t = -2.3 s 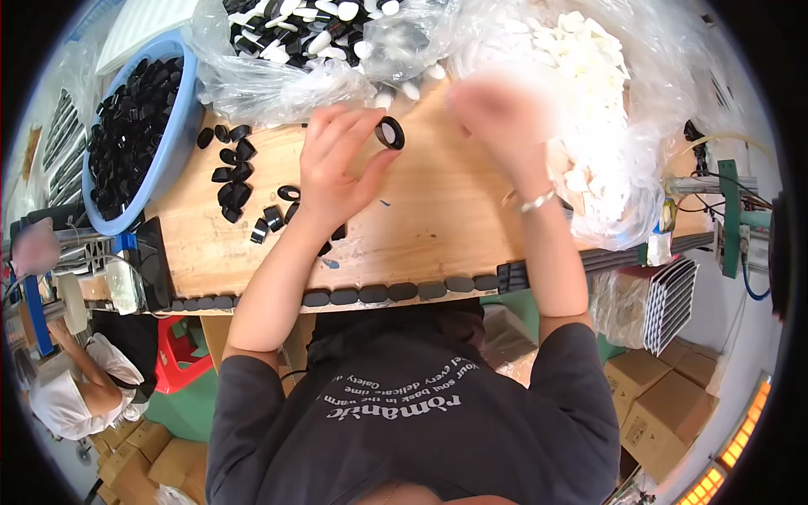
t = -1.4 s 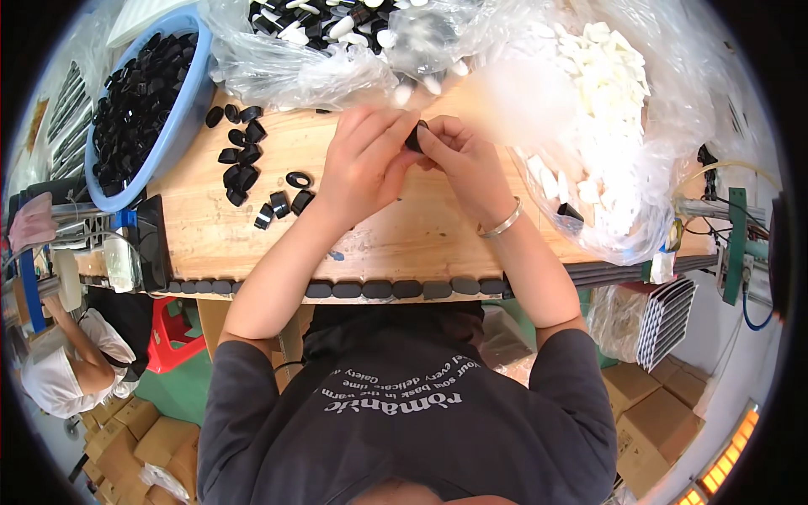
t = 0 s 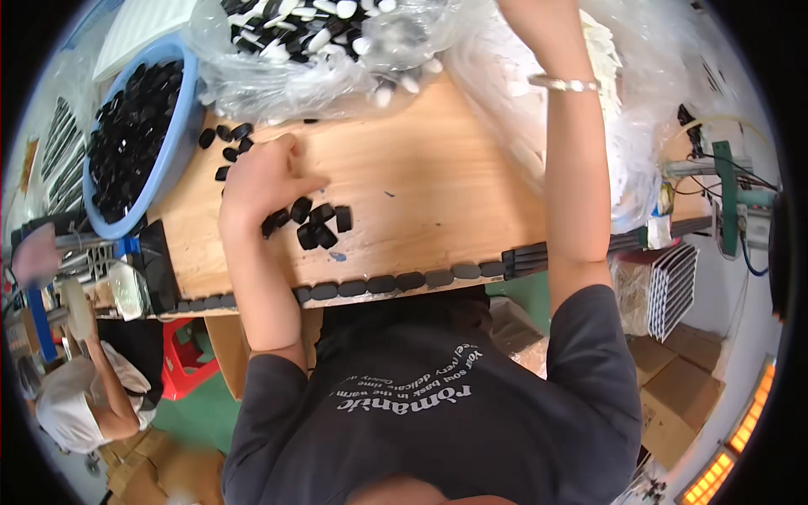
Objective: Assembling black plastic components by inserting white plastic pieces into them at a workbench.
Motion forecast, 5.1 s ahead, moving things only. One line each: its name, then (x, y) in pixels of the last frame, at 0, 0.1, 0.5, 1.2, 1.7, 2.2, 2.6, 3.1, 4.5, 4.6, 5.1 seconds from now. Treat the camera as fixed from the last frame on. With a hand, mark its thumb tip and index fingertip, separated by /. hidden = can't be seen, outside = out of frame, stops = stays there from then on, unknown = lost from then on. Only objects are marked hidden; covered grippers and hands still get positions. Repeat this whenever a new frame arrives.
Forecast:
black oval plastic cap: hidden hidden (342, 152) (376, 137) (375, 131) (392, 117) (401, 110) (401, 116) (398, 128) (398, 131) (394, 135)
left hand: (319, 184)/(294, 162) (314, 188)/(295, 163) (350, 162)/(338, 142) (378, 148)/(369, 135) (377, 145)/(376, 123) (377, 129)/(375, 122) (369, 125)/(367, 121) (384, 134)/(382, 133) (386, 142)/(392, 134) (384, 140)/(390, 131) (380, 148)/(388, 132)
right hand: outside outside (526, 99)/(517, 79) (405, 132)/(400, 114) (394, 145)/(386, 128) (401, 126)/(388, 110) (400, 120)/(417, 96) (400, 133)/(427, 93) (400, 142)/(404, 124) (400, 142)/(403, 127) (399, 146)/(401, 132)

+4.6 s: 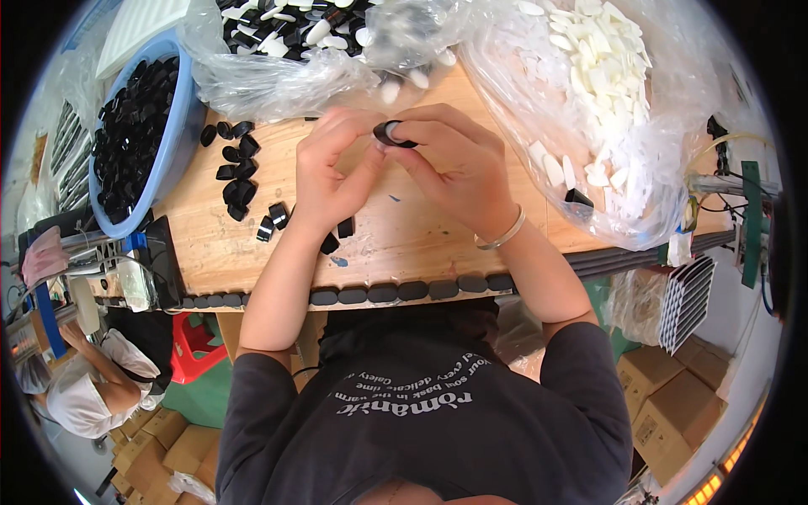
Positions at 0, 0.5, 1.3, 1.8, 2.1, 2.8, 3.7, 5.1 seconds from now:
black oval plastic cap: (393, 134) (389, 139) (393, 133) (398, 130) (394, 131) (393, 128) (389, 132) (364, 123)
white oval plastic insert: (389, 133) (385, 136) (390, 130) (398, 130) (393, 131) (372, 135) (366, 139) (363, 123)
left hand: (381, 143)/(387, 132) (378, 150)/(384, 134) (381, 144)/(384, 135) (391, 149)/(388, 105) (384, 138)/(384, 102) (385, 148)/(387, 129) (375, 144)/(378, 140) (381, 141)/(361, 103)
right hand: (396, 146)/(397, 131) (395, 150)/(395, 137) (396, 146)/(400, 132) (388, 148)/(411, 121) (384, 150)/(411, 126) (396, 144)/(405, 133) (394, 150)/(402, 134) (476, 77)/(486, 58)

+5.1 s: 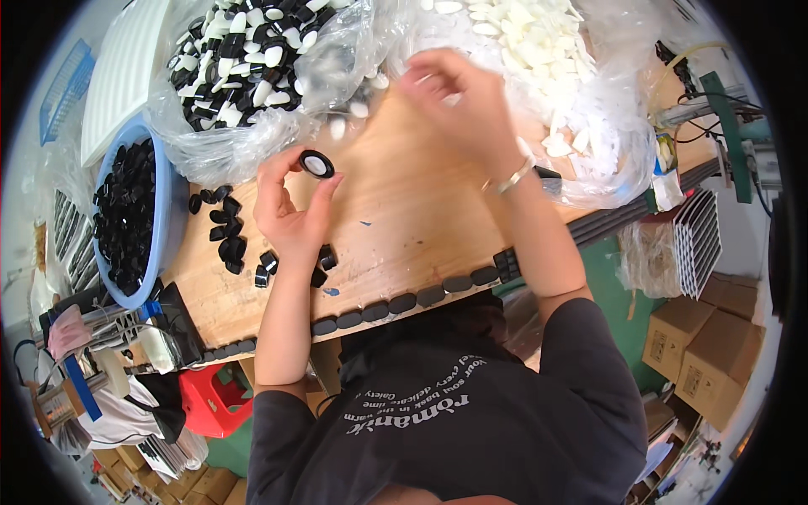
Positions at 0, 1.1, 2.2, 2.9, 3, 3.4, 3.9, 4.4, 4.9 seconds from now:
black oval plastic cap: (317, 164) (337, 163) (326, 177) (321, 180) (323, 180) (318, 181) (319, 182) (330, 178) (333, 180)
white oval plastic insert: (316, 164) (336, 164) (327, 178) (318, 181) (320, 181) (315, 181) (315, 180) (329, 179) (330, 178)
left hand: (338, 176)/(308, 148) (354, 182)/(324, 151) (351, 186)/(313, 169) (335, 188)/(301, 173) (336, 188)/(303, 174) (333, 189)/(299, 173) (329, 190)/(299, 173) (344, 184)/(312, 166) (347, 186)/(317, 166)
right hand: (402, 93)/(408, 72) (467, 64)/(463, 59) (332, 178)/(339, 173) (336, 199)/(324, 192) (335, 199)/(321, 191) (335, 200)/(321, 183) (333, 200)/(320, 185) (341, 187)/(328, 169) (334, 187)/(326, 173)

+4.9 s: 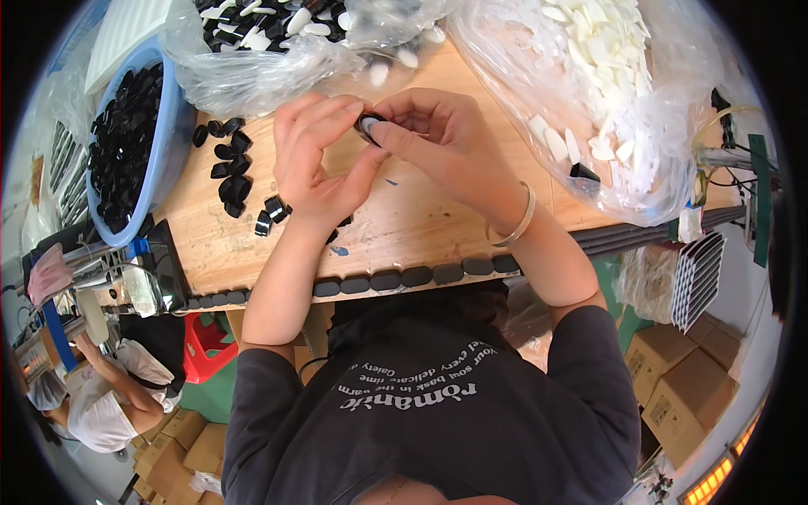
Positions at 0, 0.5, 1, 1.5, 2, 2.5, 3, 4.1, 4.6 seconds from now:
black oval plastic cap: (371, 128) (375, 128) (372, 120) (376, 104) (373, 109) (375, 111) (367, 109) (365, 109) (369, 114)
white oval plastic insert: (369, 125) (370, 118) (372, 111) (374, 104) (372, 109) (375, 111) (368, 110) (364, 107) (369, 113)
thin translucent plastic strip: hidden hidden hidden hidden hidden hidden hidden (385, 105) (372, 195)
left hand: (385, 137)/(359, 107) (381, 135)/(366, 111) (379, 129)/(361, 106) (388, 124)/(368, 85) (385, 129)/(364, 88) (383, 132)/(368, 89) (375, 125)/(355, 85) (374, 125)/(358, 85) (383, 132)/(361, 90)
right hand: (372, 135)/(364, 118) (371, 130)/(364, 120) (368, 123)/(362, 113) (376, 106)/(369, 97) (379, 111)/(372, 96) (385, 114)/(381, 101) (389, 119)/(391, 112) (413, 100)/(416, 98) (391, 122)/(394, 117)

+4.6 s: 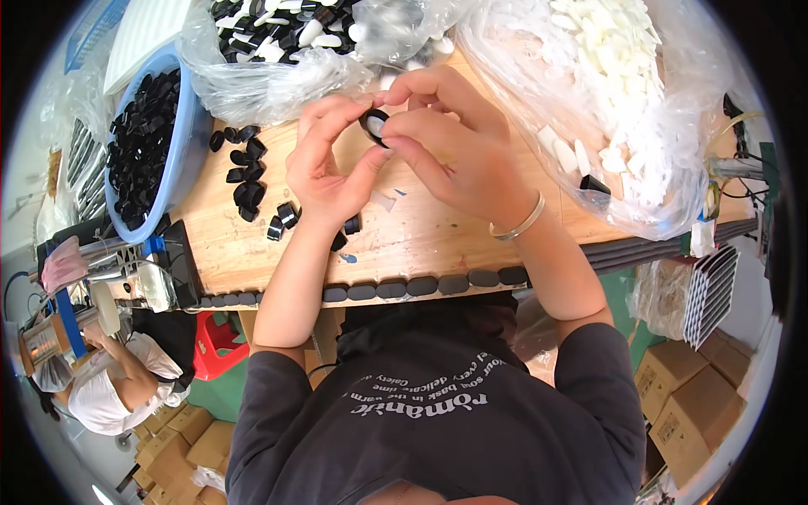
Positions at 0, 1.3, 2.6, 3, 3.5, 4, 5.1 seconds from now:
black oval plastic cap: (375, 126) (374, 120) (394, 148) (396, 147) (398, 120) (405, 122) (396, 137)
white oval plastic insert: (375, 125) (376, 120) (397, 149) (396, 137) (396, 123) (404, 123) hidden
left hand: (390, 144)/(367, 102) (382, 132)/(366, 101) (392, 167)/(400, 128) (400, 168)/(406, 131) (383, 138)/(398, 112) (380, 135)/(374, 121) (403, 153)/(402, 140)
right hand: (396, 135)/(398, 130) (396, 129)/(397, 121) (408, 135)/(404, 126) (409, 146)/(410, 137) (398, 141)/(383, 103) (406, 132)/(401, 109) (417, 143)/(406, 130)

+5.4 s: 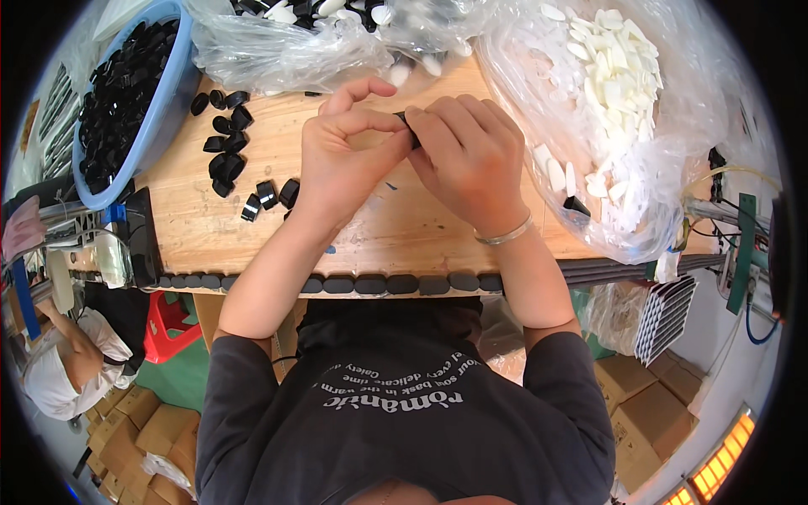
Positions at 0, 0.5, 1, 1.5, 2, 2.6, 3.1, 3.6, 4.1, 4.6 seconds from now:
black oval plastic cap: (408, 128) (418, 127) (432, 131) (421, 177) (340, 94) (362, 103) (391, 122) (405, 131) (403, 126) (395, 128)
white oval plastic insert: hidden hidden (432, 131) (421, 177) (341, 94) (366, 102) hidden hidden hidden (397, 125)
thin translucent plastic strip: (371, 198) (371, 198) (371, 198) (371, 198) (371, 198) (434, 99) (416, 124) hidden hidden hidden
left hand: (411, 143)/(411, 131) (410, 143)/(409, 131) (396, 150)/(403, 86) (398, 200)/(424, 159) (356, 123)/(330, 66) (377, 121)/(351, 77) (396, 138)/(388, 95) (404, 147)/(406, 105) (408, 142)/(400, 102) (410, 147)/(392, 98)
right hand: (423, 139)/(418, 120) (418, 135)/(418, 116) (416, 149)/(412, 107) (418, 213)/(385, 170) (378, 200)/(379, 168) (433, 114)/(431, 99) (426, 127)/(423, 121) (423, 136)/(426, 133) (422, 130)/(427, 126) (404, 143)/(408, 106)

